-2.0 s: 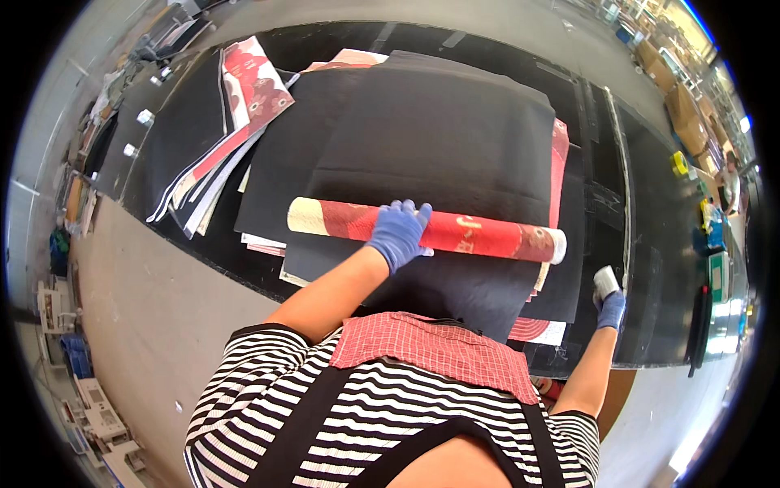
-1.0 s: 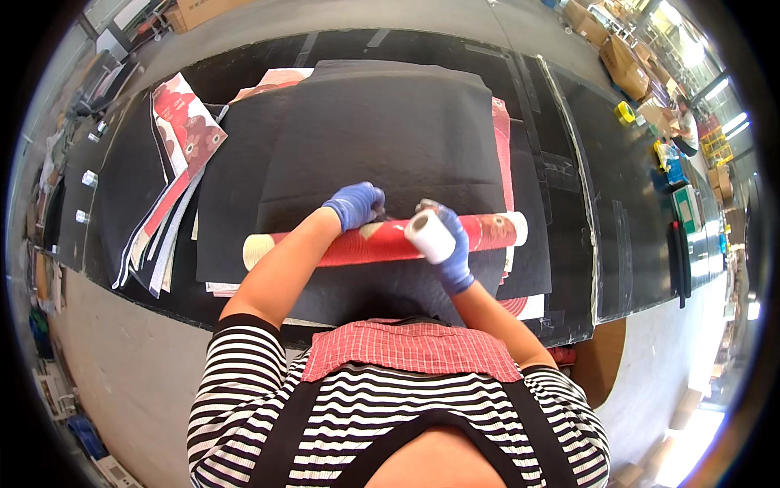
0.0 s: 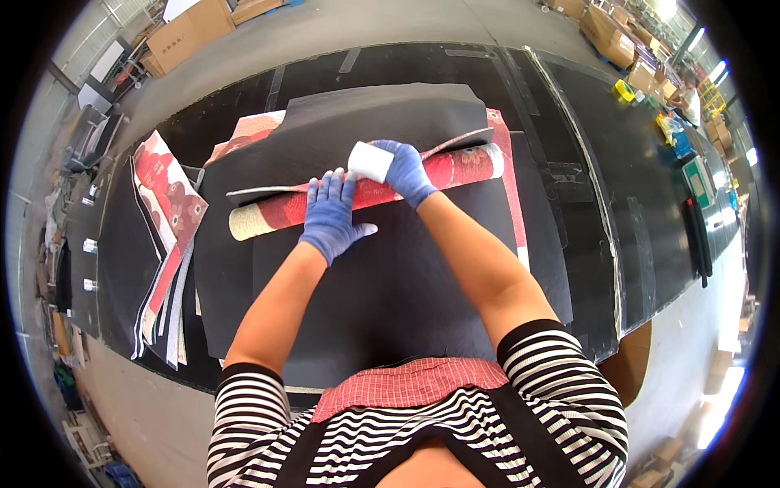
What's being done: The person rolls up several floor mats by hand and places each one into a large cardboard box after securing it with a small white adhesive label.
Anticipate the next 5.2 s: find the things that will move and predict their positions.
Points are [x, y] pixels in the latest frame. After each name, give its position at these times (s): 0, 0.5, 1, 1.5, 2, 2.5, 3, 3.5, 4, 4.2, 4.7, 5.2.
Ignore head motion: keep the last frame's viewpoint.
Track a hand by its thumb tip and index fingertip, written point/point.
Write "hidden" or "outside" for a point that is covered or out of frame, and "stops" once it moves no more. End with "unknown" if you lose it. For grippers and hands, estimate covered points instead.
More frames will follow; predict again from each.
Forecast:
red floral floor mat: [369, 192] [408, 295] [397, 204] [400, 282] [395, 196] [372, 195] [493, 292] [607, 380] [592, 391] [592, 391] hidden hidden
small white roll of wrapping film: [370, 161] [417, 350] [362, 227] [409, 321] [381, 218] [481, 250] [575, 276] stops
red floral floor mat with black backing: [384, 262] [384, 262] [384, 262] [384, 262] [384, 262] [384, 262] [384, 262] [384, 262] [384, 262] [374, 255] [384, 332] [373, 243]
left hand: [372, 223]/[352, 175] [382, 321]/[373, 283] [381, 266]/[356, 204] [377, 295]/[364, 263] [377, 239]/[372, 183] [361, 224]/[351, 180] [461, 330]/[456, 289] [536, 408]/[543, 366] [360, 363]/[342, 337] [290, 356]/[256, 348] [220, 401]/[208, 368] [242, 248]/[239, 241]
right hand: [368, 156]/[365, 150] [409, 325]/[397, 325] [359, 224]/[352, 206] [400, 322]/[394, 302] [385, 198]/[373, 197] [471, 266]/[472, 258] [559, 304]/[550, 291] [623, 382]/[617, 363] [546, 334]/[545, 325] [503, 325]/[514, 308] [575, 348]/[560, 335] [526, 211]/[514, 215]

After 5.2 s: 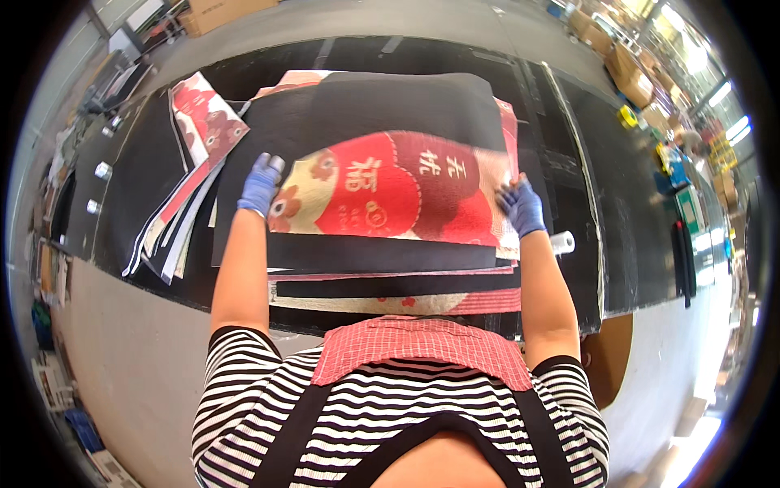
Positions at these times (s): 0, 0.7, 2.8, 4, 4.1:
red floral floor mat with black backing: [390, 183] [400, 194] [407, 192] [395, 178] [390, 178]
left hand: [279, 161]/[274, 160] [291, 211]/[282, 201] [321, 237]/[325, 226] [334, 194]/[325, 183] [334, 200]/[324, 184]
right hand: [520, 177]/[510, 180] [502, 227]/[514, 223] [474, 245]/[474, 237] [474, 205]/[483, 195] [467, 215]/[480, 194]

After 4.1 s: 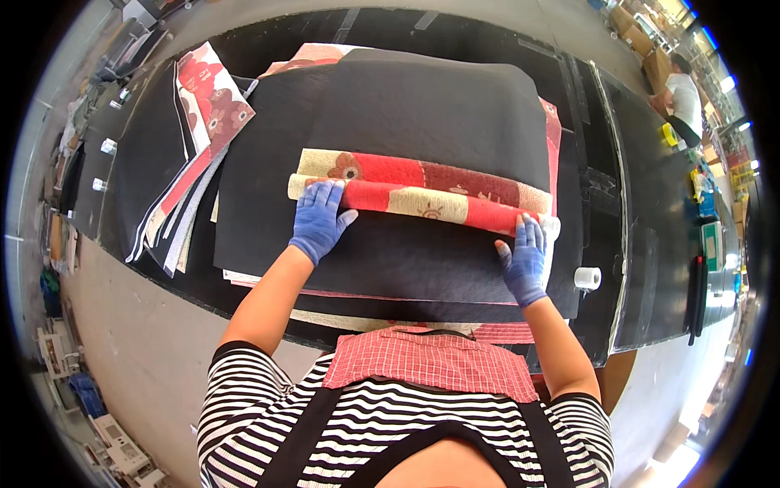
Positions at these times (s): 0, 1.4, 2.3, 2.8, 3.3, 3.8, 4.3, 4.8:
small white roll of wrapping film: [587, 278] [587, 278] [587, 278] hidden hidden hidden hidden [596, 246]
red floral floor mat with black backing: [423, 198] [435, 124] [415, 212] [424, 187] [427, 189] [442, 180] [436, 239] [418, 236]
left hand: [354, 204]/[343, 184] [402, 135]/[401, 107] [417, 194]/[407, 187] [309, 171]/[292, 158] [316, 175]/[293, 162] [426, 206]/[429, 152] [374, 260]/[381, 213] [372, 263]/[373, 213]
right hand: [502, 238]/[520, 217] [484, 154]/[491, 120] [460, 210]/[470, 193] [542, 180]/[546, 181] [561, 194]/[558, 190] [570, 184]/[554, 185] [574, 236]/[575, 231] [587, 244]/[586, 235]

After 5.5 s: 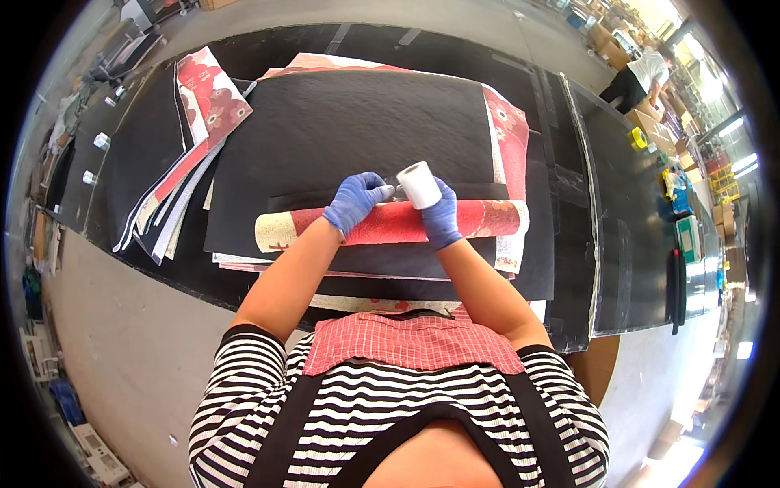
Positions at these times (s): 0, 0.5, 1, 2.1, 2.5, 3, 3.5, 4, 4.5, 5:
small white roll of wrapping film: [419, 184] [413, 216] [408, 194] [423, 162] [422, 228] [426, 150] [405, 145] [540, 257] [546, 259] [546, 259]
red floral floor mat with black backing: [392, 223] [388, 235] [393, 170] [403, 183] [408, 153] [409, 177] [422, 131] [425, 162] [576, 322] [562, 394]
left hand: [391, 189]/[388, 193] [374, 209]/[383, 210] [379, 177]/[376, 127] [397, 213]/[388, 174] [393, 171]/[392, 143] [404, 227]/[393, 172] [401, 143]/[410, 114] [412, 179]/[416, 141] [545, 320]/[556, 284] [463, 335]/[472, 312]
right hand: [414, 183]/[413, 174] [406, 213]/[410, 194] [398, 199]/[398, 179] [410, 170]/[412, 155] [410, 236]/[411, 211] [416, 162]/[416, 144] [408, 143]/[405, 139] [542, 255]/[535, 264] [550, 332]/[559, 307] [582, 388]/[578, 387]

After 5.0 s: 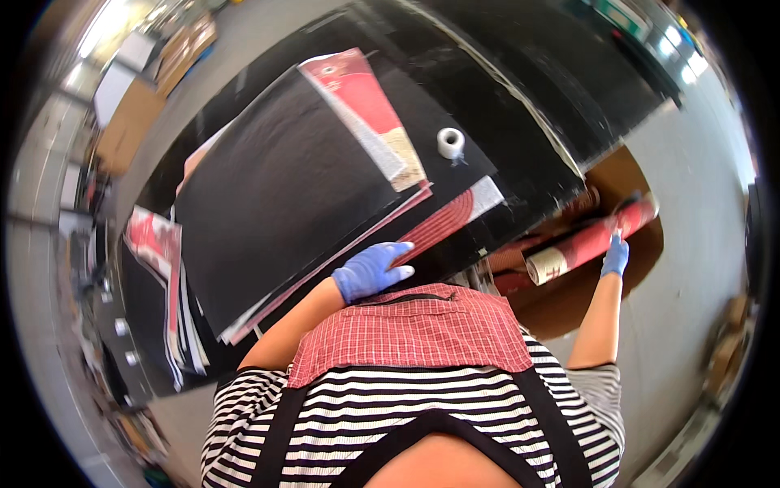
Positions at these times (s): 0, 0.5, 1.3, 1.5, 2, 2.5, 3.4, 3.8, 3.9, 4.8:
white bear-print floor mat: [280, 195] [240, 247] [169, 235] [151, 261] [240, 253] [262, 249] [261, 261] [255, 256] stops
left hand: [404, 273]/[403, 247] [269, 315]/[263, 313] [125, 325]/[127, 318] [106, 380]/[101, 373] [152, 277]/[163, 277] [222, 336]/[222, 336] [235, 346]/[237, 351] [300, 289]/[275, 275] [311, 289]/[285, 272] [259, 312]/[254, 309]
right hand: [607, 220]/[604, 222] [388, 184]/[396, 182] [357, 7]/[347, 12] outside [356, 43]/[352, 55] [412, 150]/[422, 145] [404, 144]/[416, 141] [337, 238]/[320, 214] [341, 245]/[325, 217] [366, 199]/[368, 196]

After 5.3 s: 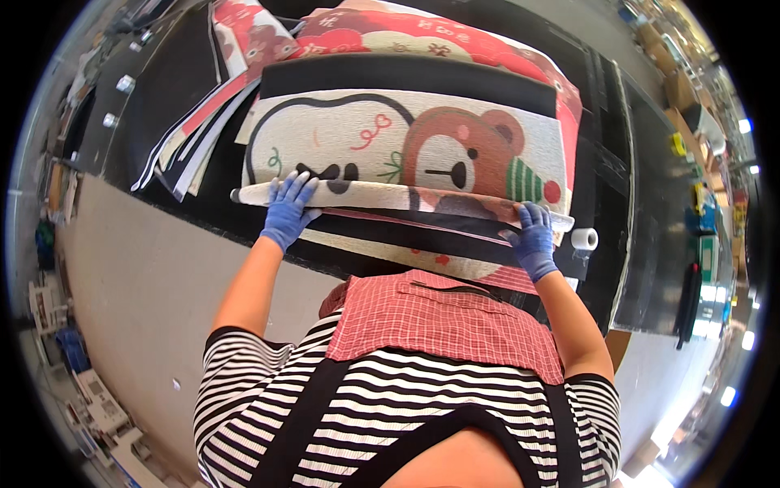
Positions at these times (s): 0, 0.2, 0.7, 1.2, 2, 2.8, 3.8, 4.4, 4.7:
white bear-print floor mat: [408, 165] [402, 163] [408, 158] [421, 126] [418, 90] [416, 181] [386, 152] [418, 11] outside
white cat-print floor mat: [409, 195] [409, 195] [409, 195] [409, 195] [409, 195] [409, 195] [409, 195] [418, 109] outside
left hand: [316, 210]/[315, 181] [303, 196]/[308, 177] [301, 174]/[295, 158] [295, 114]/[287, 109] [305, 70]/[301, 75] [298, 194]/[300, 158] [314, 159]/[311, 129] [293, 34]/[300, 5] outside
right hand: [507, 228]/[517, 207] [518, 210]/[521, 198] [514, 199]/[522, 181] [509, 124]/[520, 124] [508, 84]/[509, 79] [505, 200]/[512, 181] [511, 182]/[515, 148] [538, 48]/[541, 19] [597, 1]/outside

